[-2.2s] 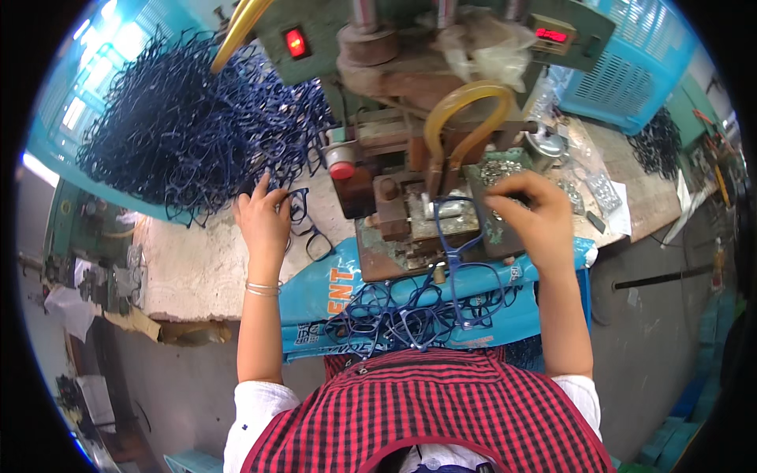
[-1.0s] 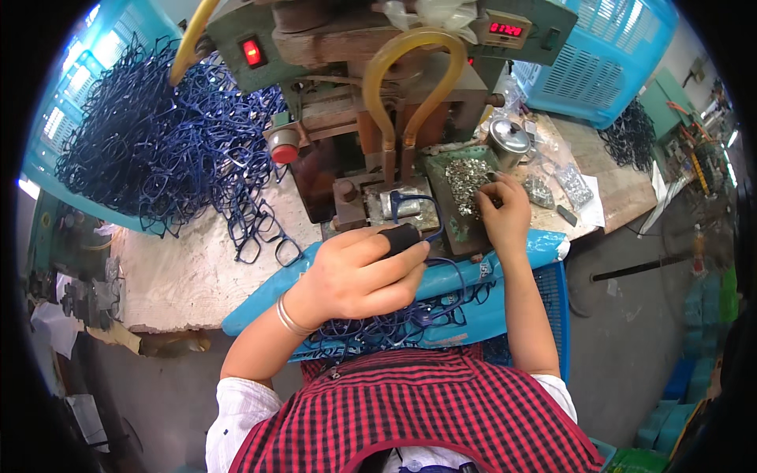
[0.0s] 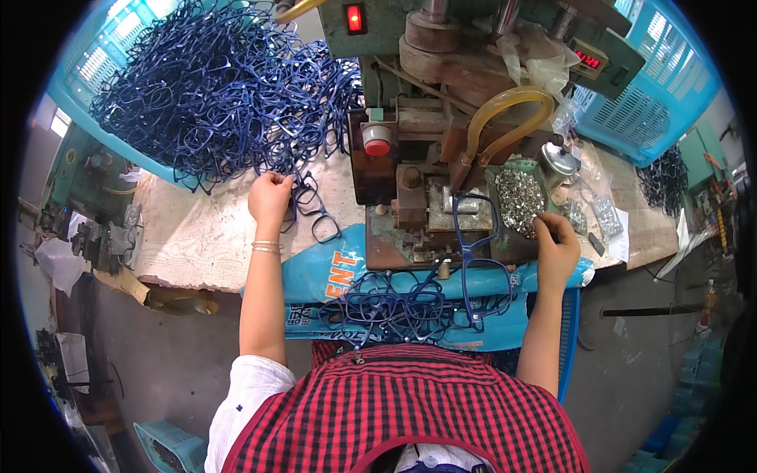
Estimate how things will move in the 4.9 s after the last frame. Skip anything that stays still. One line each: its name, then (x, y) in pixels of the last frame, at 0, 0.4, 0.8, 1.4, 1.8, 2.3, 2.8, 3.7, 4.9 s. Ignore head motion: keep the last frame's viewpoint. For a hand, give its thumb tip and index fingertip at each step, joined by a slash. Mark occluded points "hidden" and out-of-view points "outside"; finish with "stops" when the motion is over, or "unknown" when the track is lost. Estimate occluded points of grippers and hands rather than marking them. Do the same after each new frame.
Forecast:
blue eyeglass frame: (315, 213) (328, 209) (385, 120) (479, 249) (471, 257) (471, 257) (471, 257) hidden hidden
blue eyeglass frame: hidden hidden hidden hidden hidden (283, 187) (292, 177) (474, 248) (461, 259)
left hand: (291, 175)/(283, 185) (322, 197)/(322, 194) (340, 141)/(332, 129) (459, 265)/(466, 268) (333, 255)/(335, 242) (288, 211)/(296, 202) (293, 180)/(288, 173) (457, 266)/(462, 268) (298, 193)/(294, 182)
right hand: (537, 221)/(538, 216) (471, 191)/(483, 161) (453, 189)/(475, 151) (513, 206)/(519, 200) (531, 206)/(531, 204) (536, 224)/(537, 215) (466, 191)/(482, 156) (513, 211)/(519, 203) (502, 196)/(500, 182)

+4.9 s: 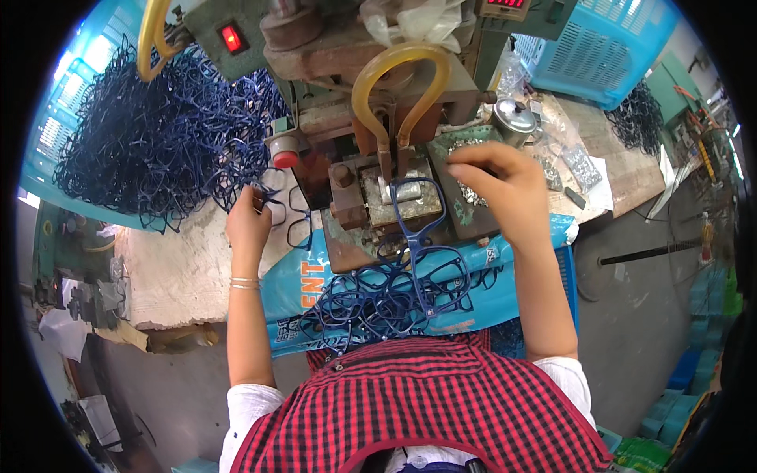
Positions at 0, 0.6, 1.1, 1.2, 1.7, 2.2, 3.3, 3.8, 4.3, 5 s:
blue eyeglass frame: (267, 199) (243, 152) (368, 249) (419, 254) (432, 241) (433, 240) hidden hidden hidden hidden
blue eyeglass frame: (300, 218) (300, 218) (300, 218) (300, 218) (300, 218) (302, 213) (274, 122) (421, 233) (423, 245) (423, 245)
left hand: (263, 207)/(257, 197) (254, 146)/(262, 119) (373, 235)/(405, 246) (415, 231)/(446, 259) (422, 218)/(453, 242) (305, 213)/(300, 200) (270, 143)/(243, 135) (416, 256)/(419, 258) (382, 273)/(386, 264) (260, 203)/(264, 186)
right hand: (457, 172)/(454, 158) (398, 182)/(411, 138) (478, 184)/(481, 167) (492, 188)/(497, 179) (488, 162)/(487, 157) (467, 165)/(468, 156) (402, 171)/(418, 124) (489, 176)/(493, 172) (498, 172)/(498, 167) (509, 202)/(510, 193)

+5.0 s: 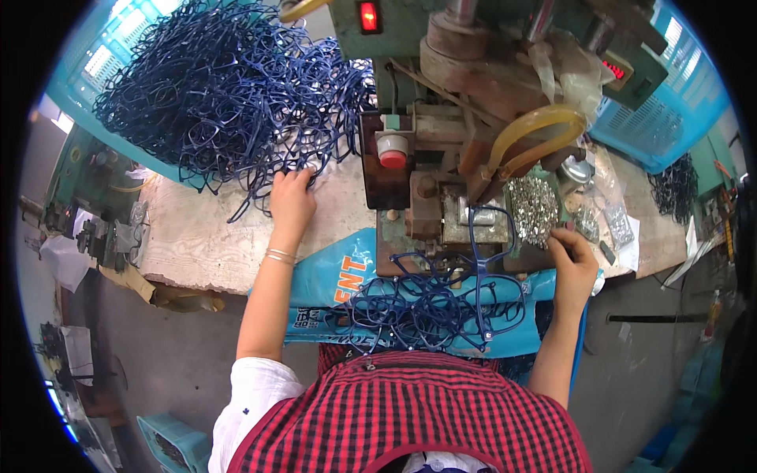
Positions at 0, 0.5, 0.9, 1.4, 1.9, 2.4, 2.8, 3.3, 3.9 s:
blue eyeglass frame: hidden (314, 178) (377, 150) (485, 261) (481, 268) (481, 268) (481, 268) hidden hidden
blue eyeglass frame: hidden hidden hidden hidden hidden (313, 173) (315, 188) (353, 171) (487, 261)
left hand: (304, 188)/(311, 173) (319, 185)/(317, 177) (384, 173)/(360, 163) (475, 278)/(476, 281) (260, 166)/(248, 145) (323, 168)/(312, 170) (318, 172)/(328, 173) (391, 187)/(425, 171) (496, 240)/(513, 266)
right hand: (550, 241)/(553, 233) (479, 198)/(496, 158) (479, 211)/(495, 161) (530, 215)/(535, 213) (538, 202)/(541, 195) (542, 234)/(543, 228) (479, 194)/(492, 161) (494, 222)/(499, 181) (551, 212)/(551, 208)

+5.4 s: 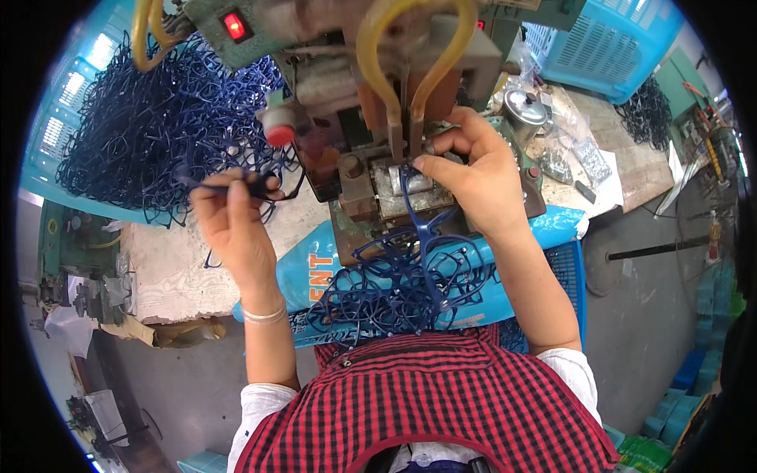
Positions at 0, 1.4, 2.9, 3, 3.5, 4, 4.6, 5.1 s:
blue eyeglass frame: (242, 183) (430, 238) (423, 236) (423, 236) hidden hidden hidden hidden
blue eyeglass frame: hidden hidden (246, 185) (247, 174) (253, 120) (243, 135) (433, 244) (430, 234)
left hand: (234, 184)/(227, 179) (432, 250)/(433, 248) (228, 182)/(254, 167) (240, 178)/(262, 146) (270, 124)/(276, 95) (232, 139)/(248, 107) (423, 226)/(456, 248) (424, 220)/(454, 242)
right hand: (421, 163)/(432, 120) (489, 173)/(492, 168) (420, 165)/(432, 120) (417, 167)/(436, 113) (412, 160)/(432, 115) (406, 164)/(428, 124) (499, 183)/(504, 173) (479, 160)/(477, 146)

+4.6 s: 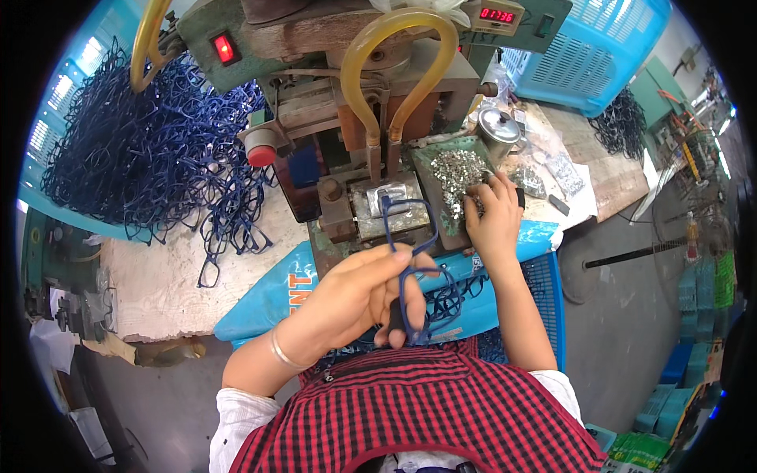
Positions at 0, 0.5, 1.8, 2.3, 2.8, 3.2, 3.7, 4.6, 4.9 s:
blue eyeglass frame: hidden hidden (222, 221) (270, 210) (411, 244) (420, 252) (420, 252) hidden hidden
blue eyeglass frame: hidden hidden hidden hidden hidden hidden hidden (248, 148) (364, 299)
blue eyeglass frame: hidden hidden hidden hidden hidden hidden hidden (346, 197) (385, 232)
left hand: (398, 246)/(431, 266) (399, 240)/(429, 260) (219, 216)/(217, 219) (269, 226)/(244, 225) (405, 271)/(398, 278) (264, 279)/(267, 279) (214, 248)/(226, 238) (209, 155)/(211, 156) (376, 300)/(343, 301)
right hand: (471, 200)/(476, 190) (451, 179)/(449, 165) (394, 186)/(403, 143) (408, 214)/(403, 163) (461, 179)/(466, 176) (453, 183)/(457, 174) (472, 188)/(473, 181) (382, 188)/(396, 142) (446, 182)/(446, 162)

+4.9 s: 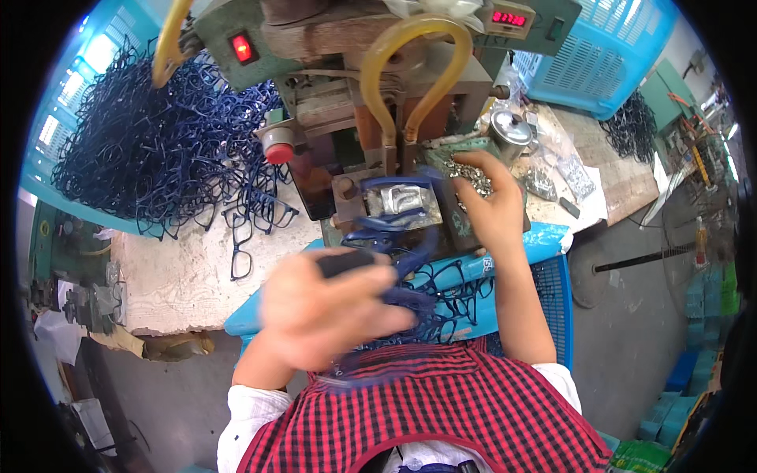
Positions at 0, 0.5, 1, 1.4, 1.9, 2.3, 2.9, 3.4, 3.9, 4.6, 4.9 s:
blue eyeglass frame: (378, 296) (413, 240) (397, 247) (397, 247) (397, 247) (402, 241) (392, 236) (394, 238) (394, 238) (394, 238) hidden
blue eyeglass frame: (400, 231) (426, 239) (427, 252) (427, 251) (420, 250) (382, 281) (425, 254) (423, 258) (423, 258) (423, 258) hidden
bunch of blue eyeglass frames: (408, 307) (408, 307) (408, 307) (408, 307) (408, 307) (408, 307) (408, 307) (412, 315) (425, 311) hidden hidden
left hand: (390, 297)/(358, 297) (426, 264)/(413, 268) (379, 318)/(378, 268) (423, 281)/(418, 272) (398, 251)/(385, 218) (394, 272)/(376, 252) (404, 244)/(425, 267) (354, 322)/(345, 321) (447, 356)/(441, 317) (238, 257)/(235, 248) (216, 227)/(238, 213)
right hand: (460, 183)/(461, 163) (487, 178)/(489, 176) (482, 197)/(483, 186) (489, 198)/(490, 191) (418, 177)/(429, 145) (389, 188)/(402, 141) (482, 192)/(487, 187) (501, 184)/(502, 176) (486, 182)/(487, 172) (406, 182)/(414, 138) (399, 194)/(412, 143)

